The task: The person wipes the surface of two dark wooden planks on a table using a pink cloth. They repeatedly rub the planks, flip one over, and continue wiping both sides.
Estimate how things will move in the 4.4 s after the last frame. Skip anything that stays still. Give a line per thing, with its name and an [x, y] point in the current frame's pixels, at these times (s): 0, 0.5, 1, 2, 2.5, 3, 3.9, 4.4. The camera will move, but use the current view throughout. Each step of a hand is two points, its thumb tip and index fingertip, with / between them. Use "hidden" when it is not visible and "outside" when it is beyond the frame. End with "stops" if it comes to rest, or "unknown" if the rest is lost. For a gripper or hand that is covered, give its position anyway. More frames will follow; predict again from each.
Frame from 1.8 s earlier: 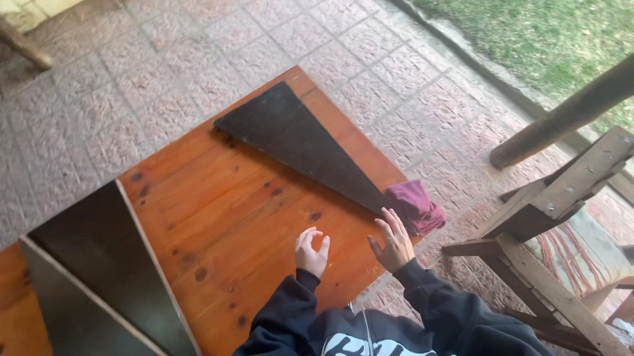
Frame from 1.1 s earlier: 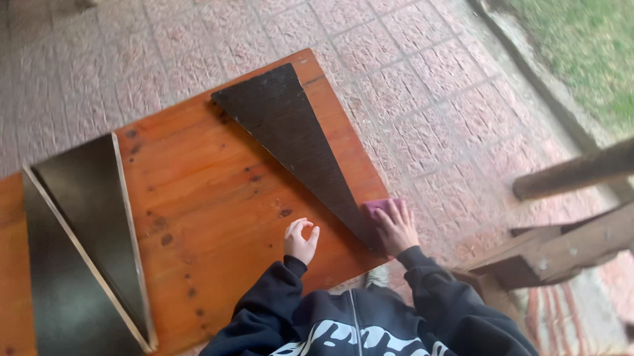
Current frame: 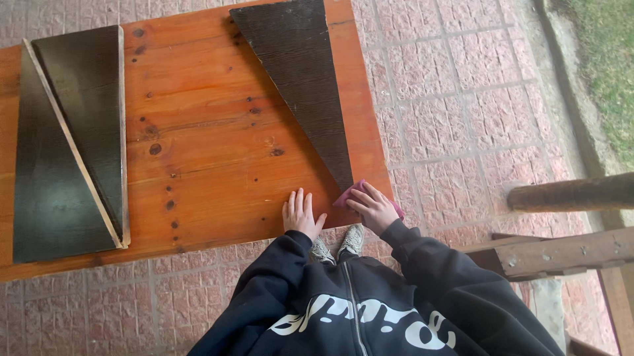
pink cloth: [365, 200] [364, 201] [369, 190] [353, 177] [348, 164] [338, 159] [341, 149] [337, 145]
left hand: [325, 217]/[310, 195] [326, 217]/[311, 196] [342, 211]/[319, 188] [345, 208]/[317, 189] [346, 188]/[313, 172] stops
right hand: [358, 210]/[347, 201] [360, 207]/[348, 202] [368, 197]/[356, 195] [351, 191]/[341, 186] [343, 178]/[333, 175] [332, 171]/[322, 168] [337, 162]/[326, 154] [331, 161]/[322, 150]

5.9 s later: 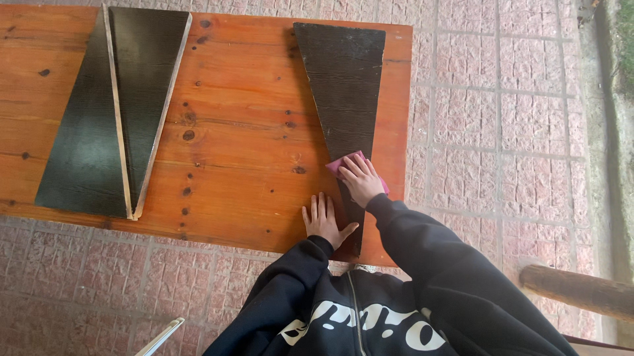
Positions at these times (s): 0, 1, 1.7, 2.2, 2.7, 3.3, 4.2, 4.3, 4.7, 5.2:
pink cloth: [355, 171] [353, 182] [367, 179] [361, 170] [356, 152] [350, 144] [364, 142] [364, 134] [349, 138] [340, 130]
left hand: [357, 225]/[330, 199] [352, 213]/[339, 191] [355, 212]/[340, 187] [353, 210]/[339, 183] [344, 175]/[331, 161] [343, 173]/[330, 156] [337, 154]/[324, 136] stops
right hand: [342, 179]/[339, 167] [340, 190]/[338, 180] [354, 190]/[350, 181] [350, 180]/[346, 172] [343, 160]/[339, 151] [336, 149]/[334, 140] [353, 147]/[351, 137] [352, 139]/[351, 128] [337, 146]/[330, 135] [329, 139]/[321, 126]

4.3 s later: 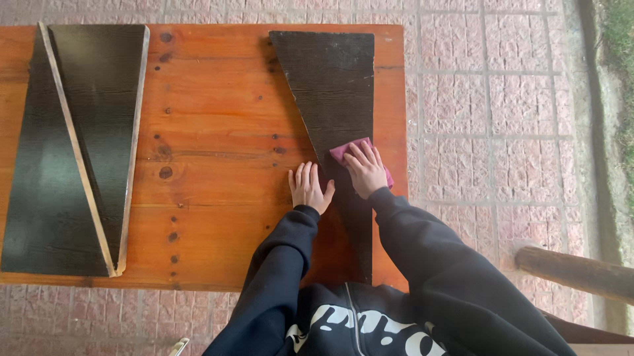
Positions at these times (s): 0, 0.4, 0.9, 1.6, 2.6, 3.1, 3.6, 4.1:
pink cloth: [360, 159] [344, 166] [333, 157] [337, 158] [354, 148] [349, 150] [347, 138] [358, 137]
left hand: [332, 182]/[316, 165] [331, 183]/[317, 168] [331, 184]/[317, 166] [315, 168]/[304, 147] [322, 162]/[312, 141] stops
right hand: [347, 165]/[345, 154] [332, 175]/[323, 164] [322, 167]/[312, 154] [328, 167]/[317, 156] [343, 157]/[334, 145] [336, 159]/[329, 147] [335, 147]/[326, 134] [349, 146]/[340, 131]

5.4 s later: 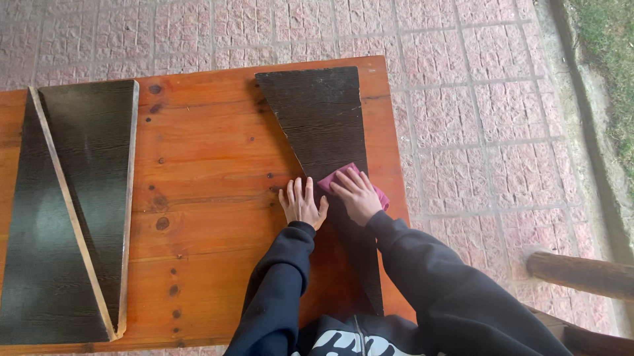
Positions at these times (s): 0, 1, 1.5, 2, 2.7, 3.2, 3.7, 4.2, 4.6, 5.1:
pink cloth: [351, 186] [335, 177] [345, 172] [343, 183] [341, 180] [342, 170] [348, 156] [351, 156] [356, 171] [344, 167]
left hand: [323, 200]/[309, 179] [324, 200]/[307, 181] [325, 200]/[306, 180] [323, 200]/[307, 187] [324, 199]/[307, 187] [320, 189]/[302, 169] [321, 187]/[303, 166] [324, 186]/[307, 166] [328, 186]/[307, 167] [319, 188]/[307, 166]
right hand: [343, 195]/[331, 183] [325, 189]/[314, 173] [338, 181]/[325, 168] [335, 193]/[322, 184] [333, 190]/[319, 181] [332, 179]/[321, 167] [337, 162]/[330, 149] [342, 164]/[333, 153] [347, 179]/[338, 168] [334, 177]/[324, 164]

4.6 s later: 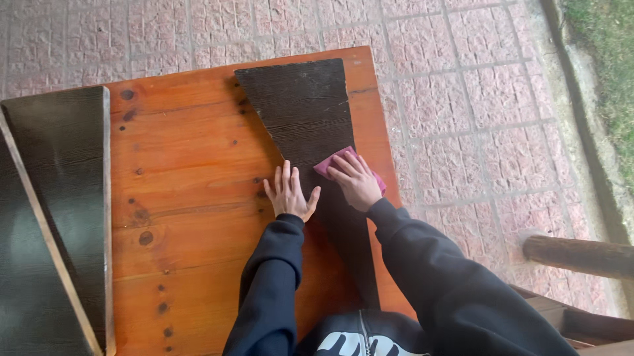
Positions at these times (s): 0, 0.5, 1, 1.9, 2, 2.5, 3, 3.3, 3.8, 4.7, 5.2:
pink cloth: [348, 170] [335, 167] [330, 153] [329, 158] [329, 152] [326, 160] [310, 160] [335, 149] [319, 162] [342, 146] [327, 142]
left hand: [318, 189]/[296, 169] [310, 191]/[295, 169] [309, 195]/[293, 169] [308, 194]/[296, 174] [308, 194]/[295, 174] [307, 194]/[296, 174] [306, 193]/[294, 174] [306, 193]/[295, 174] [307, 193]/[295, 175] [303, 170]/[288, 150] [305, 169]/[290, 148]
right hand: [339, 179]/[328, 168] [325, 178]/[314, 165] [318, 161]/[309, 148] [318, 168]/[307, 156] [318, 160]/[307, 148] [316, 170]/[304, 158] [299, 170]/[288, 159] [323, 155]/[314, 141] [308, 173]/[295, 162] [332, 152]/[321, 138] [317, 152]/[304, 140]

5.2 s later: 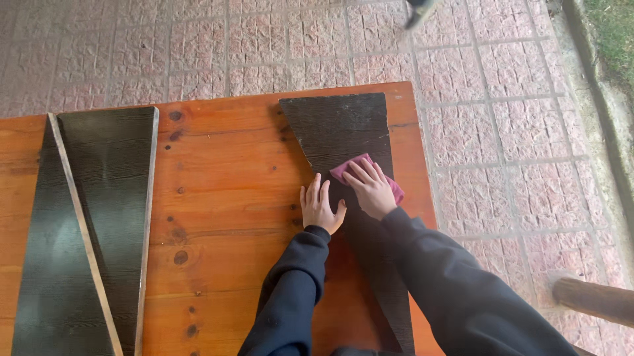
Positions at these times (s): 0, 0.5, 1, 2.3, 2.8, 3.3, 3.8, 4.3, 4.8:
pink cloth: [366, 178] [362, 163] [376, 156] [334, 159] [346, 155] [370, 155] [376, 156] [373, 156] [365, 139]
left hand: [342, 202]/[328, 181] [341, 201]/[328, 181] [341, 201]/[328, 180] [331, 199]/[317, 178] [338, 201]/[318, 179] [337, 201]/[329, 182] [342, 200]/[328, 182] [338, 193]/[329, 178] [341, 190]/[330, 168]
right hand: [355, 186]/[343, 174] [350, 167]/[341, 156] [362, 157]/[356, 143] [325, 167]/[313, 155] [335, 162]/[324, 151] [360, 161]/[350, 145] [364, 163]/[354, 149] [364, 164]/[352, 151] [354, 148]/[342, 134]

